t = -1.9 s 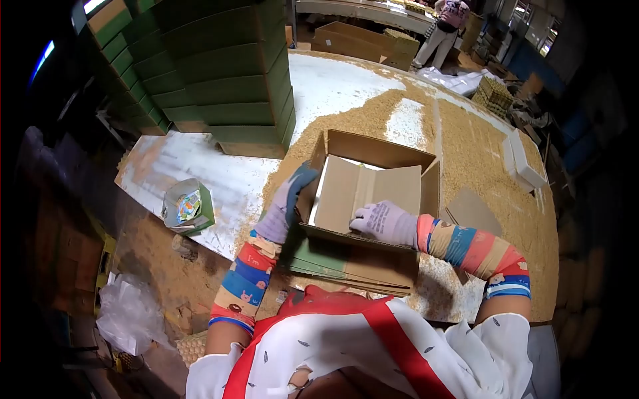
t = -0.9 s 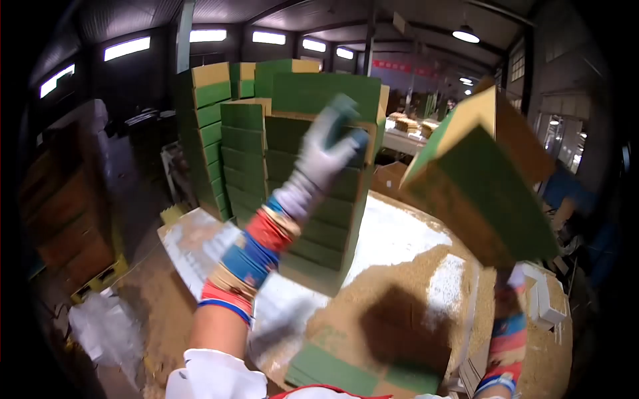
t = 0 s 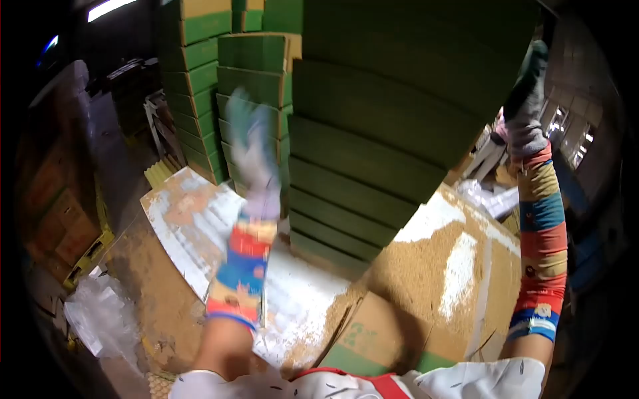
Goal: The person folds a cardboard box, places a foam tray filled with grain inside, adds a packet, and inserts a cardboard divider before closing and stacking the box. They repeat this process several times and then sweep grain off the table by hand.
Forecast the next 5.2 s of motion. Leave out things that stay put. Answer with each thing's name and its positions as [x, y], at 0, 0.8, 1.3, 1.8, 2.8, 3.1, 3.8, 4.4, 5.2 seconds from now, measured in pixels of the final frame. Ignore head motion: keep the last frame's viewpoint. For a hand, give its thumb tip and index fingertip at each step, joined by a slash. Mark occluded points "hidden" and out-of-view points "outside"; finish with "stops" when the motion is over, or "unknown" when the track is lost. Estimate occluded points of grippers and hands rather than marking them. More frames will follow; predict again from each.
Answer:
green and brown cardboard box: [419, 50] [439, 33] hidden hidden hidden hidden hidden hidden hidden
tall stack of green boxes: [369, 160] [397, 129] [368, 145] [389, 167] stops
stack of flattened boxes: [389, 344] [389, 344] [389, 344] [389, 344] [400, 365] [409, 379] [394, 308] [460, 298] [503, 342]
stack of cardboard dividers: [488, 361] [488, 361] [488, 361] [488, 361] [531, 345] [532, 345] [532, 345] [532, 345] hidden
left hand: [253, 115]/[243, 94] [349, 211]/[339, 220] [341, 178]/[338, 178] [357, 237]/[357, 232] [370, 352]/[362, 334] [392, 372]/[382, 355] [329, 350]/[340, 336] [409, 328]/[405, 311] [458, 337]/[456, 314]
right hand: [508, 54]/[493, 40] [489, 52]/[485, 43] [469, 68]/[469, 61] [420, 168]/[425, 150] [531, 366]/[525, 366] outside/[444, 396] [440, 358]/[431, 350] [472, 349]/[481, 345] [533, 380]/[536, 375]

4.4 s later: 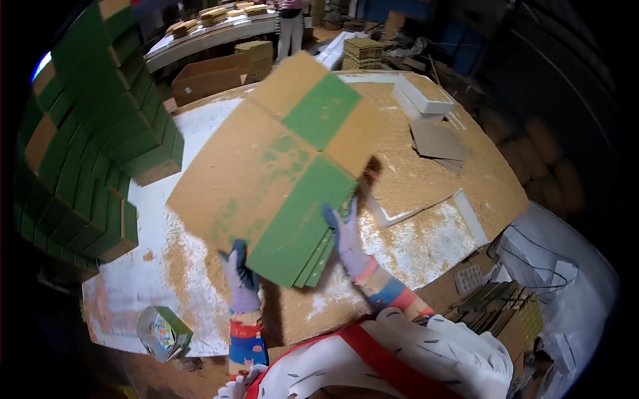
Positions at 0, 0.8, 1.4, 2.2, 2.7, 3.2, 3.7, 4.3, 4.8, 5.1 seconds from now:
stack of flattened boxes: [285, 170] [407, 159] stops
green and brown cardboard box: hidden [438, 156] [249, 104] [253, 224] [494, 295] [361, 346] [371, 340] [433, 324] [420, 337] [456, 321]
left hand: [238, 245]/[228, 232] [311, 206]/[287, 189] [207, 288]/[190, 287] [234, 254]/[227, 244] [241, 319]/[229, 304] [285, 272]/[282, 253] [366, 273]/[369, 254] [448, 276]/[444, 263] [345, 272]/[335, 258] [475, 261]/[471, 246]
right hand: [328, 209]/[349, 192] [475, 173]/[476, 167] [272, 104]/[273, 97] [301, 208]/[282, 206] [486, 345]/[492, 340] [363, 360]/[362, 352] [378, 354]/[376, 347] [439, 335]/[431, 327] [439, 348]/[437, 344] [459, 354]/[461, 352]

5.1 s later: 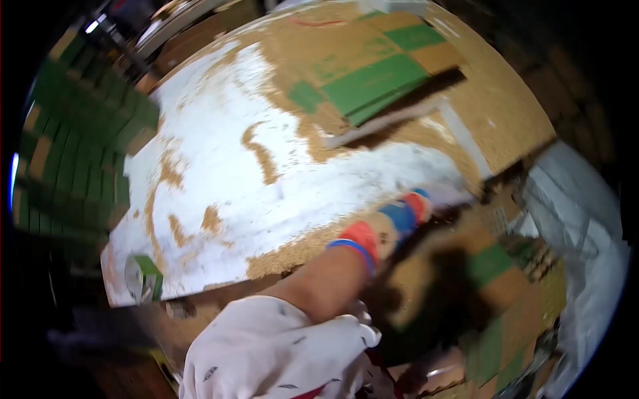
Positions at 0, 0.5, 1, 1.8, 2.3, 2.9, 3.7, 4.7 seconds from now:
stack of flattened boxes: [369, 68] [369, 68] [369, 68] [368, 57] [366, 48] [336, 153] [308, 227] [308, 227]
green and brown cardboard box: [444, 284] [436, 171] [233, 185] [336, 49] [375, 64] [347, 189] [332, 197] [295, 120]
green tub of packets: [144, 278] [138, 277] [194, 198] stops
left hand: [462, 198]/[458, 175] [155, 261]/[139, 262] [164, 194]/[141, 159] [249, 53]/[261, 34] [312, 92]/[290, 103] [246, 229]/[255, 219] [307, 278]/[305, 221] [217, 98]/[224, 63]
right hand: [439, 333]/[444, 329] [477, 295]/[489, 277] [260, 168]/[259, 147] outside [417, 29]/[422, 31] [431, 144]/[428, 136] [401, 237]/[395, 192] [342, 127]/[326, 89]

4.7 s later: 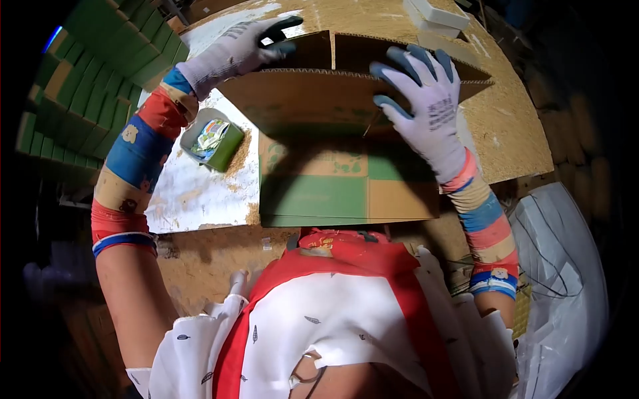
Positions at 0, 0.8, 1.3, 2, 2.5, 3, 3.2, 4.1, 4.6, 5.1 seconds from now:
green and brown cardboard box: [344, 90] [332, 133] [332, 127] [335, 138] [356, 149] [355, 158] [353, 151] [347, 139] stops
foam tray filled with grain: [509, 145] [509, 145] [509, 145] [496, 150] [348, 59] [358, 117] [360, 114] [343, 155] stops
cardboard divider sheet: hidden hidden hidden hidden hidden hidden hidden [450, 21] [444, 53] [441, 56]
left hand: [279, 53]/[291, 26] [286, 113]/[228, 58] [266, 165]/[267, 146] [280, 108]/[266, 76] [278, 99]/[268, 84] [263, 89]/[257, 82] [267, 89]/[259, 77] [217, 129]/[209, 128] [207, 128]/[203, 130] [287, 115]/[261, 76]
right hand: [382, 106]/[380, 75] [366, 118]/[366, 89] [397, 172]/[405, 135] [515, 169]/[510, 165] [442, 71]/[424, 63] [415, 102]/[392, 96] [403, 100]/[385, 99] [396, 73]/[391, 55] [428, 90]/[436, 66] [425, 82]/[427, 76]

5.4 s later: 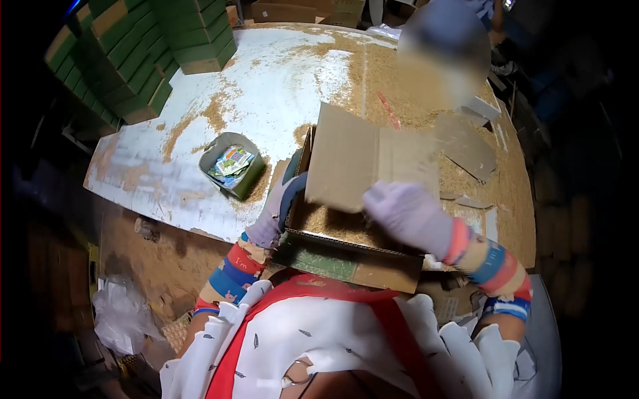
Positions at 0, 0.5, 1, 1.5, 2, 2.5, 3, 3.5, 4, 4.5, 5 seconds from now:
stack of flattened boxes: [344, 264] [344, 264] [344, 264] [344, 264] [348, 224] [349, 226] [348, 224] [345, 225] [346, 231] [349, 259] [351, 260]
green and brown cardboard box: [354, 204] [371, 194] [348, 114] [293, 98] stops
cardboard divider sheet: [371, 165] [360, 205] [339, 110] [292, 94] stops
red plastic strap: [389, 110] [389, 110] [394, 113] [399, 118] [443, 218] [443, 218] [454, 228] [511, 261] hidden hidden hidden
green and brown cardboard box: hidden hidden hidden [334, 205] [347, 227] [347, 227] [348, 224] [348, 226] [349, 232] [347, 261] [348, 263]
left hand: [308, 176]/[316, 157] [304, 178]/[310, 175] [261, 127]/[260, 119] [317, 259]/[317, 216] [286, 202]/[266, 182] [280, 207]/[265, 194] [280, 205]/[265, 196] [280, 207]/[265, 198] [281, 225]/[274, 213] [276, 283]/[282, 278] [318, 302]/[330, 295]
right hand: [387, 202]/[381, 196] [443, 211]/[431, 204] [394, 145]/[387, 136] [364, 117]/[384, 101] [489, 330]/[495, 325] [432, 211]/[430, 213] [434, 215]/[444, 211] [494, 270]/[502, 266] [429, 280]/[422, 273] [391, 287]/[374, 278] [397, 250]/[392, 240]

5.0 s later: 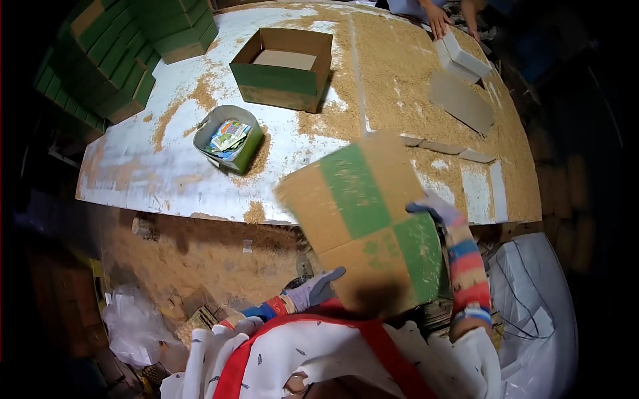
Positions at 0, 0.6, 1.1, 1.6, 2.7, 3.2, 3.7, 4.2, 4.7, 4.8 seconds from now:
stack of flattened boxes: [364, 224] [359, 189] [359, 189] [359, 189] [359, 189] [359, 189] [359, 189] [359, 189] hidden hidden
green and brown cardboard box: [364, 224] [373, 190] [379, 145] [352, 141] [342, 148] [314, 161] [327, 156] [353, 176] [335, 204] [349, 199]
foam tray filled with grain: [519, 190] [519, 190] [519, 190] [519, 190] [519, 190] [515, 196] [506, 200] [368, 82] [373, 153] [374, 153]
left hand: [341, 269]/[351, 261] [333, 264]/[337, 240] [342, 99]/[349, 98] [312, 133]/[322, 94] [260, 181]/[259, 160] [263, 131]/[254, 111] [272, 126]/[268, 118] [294, 112]/[286, 103] [280, 104]/[278, 98] [287, 100]/[284, 96]
right hand: [416, 202]/[408, 194] [386, 254]/[391, 222] [420, 127]/[425, 100] [424, 243]/[416, 188] [385, 205]/[400, 172] [512, 213]/[510, 214] [520, 221]/[509, 213] [464, 95]/[435, 86] [438, 143]/[425, 133] [428, 135]/[410, 135]

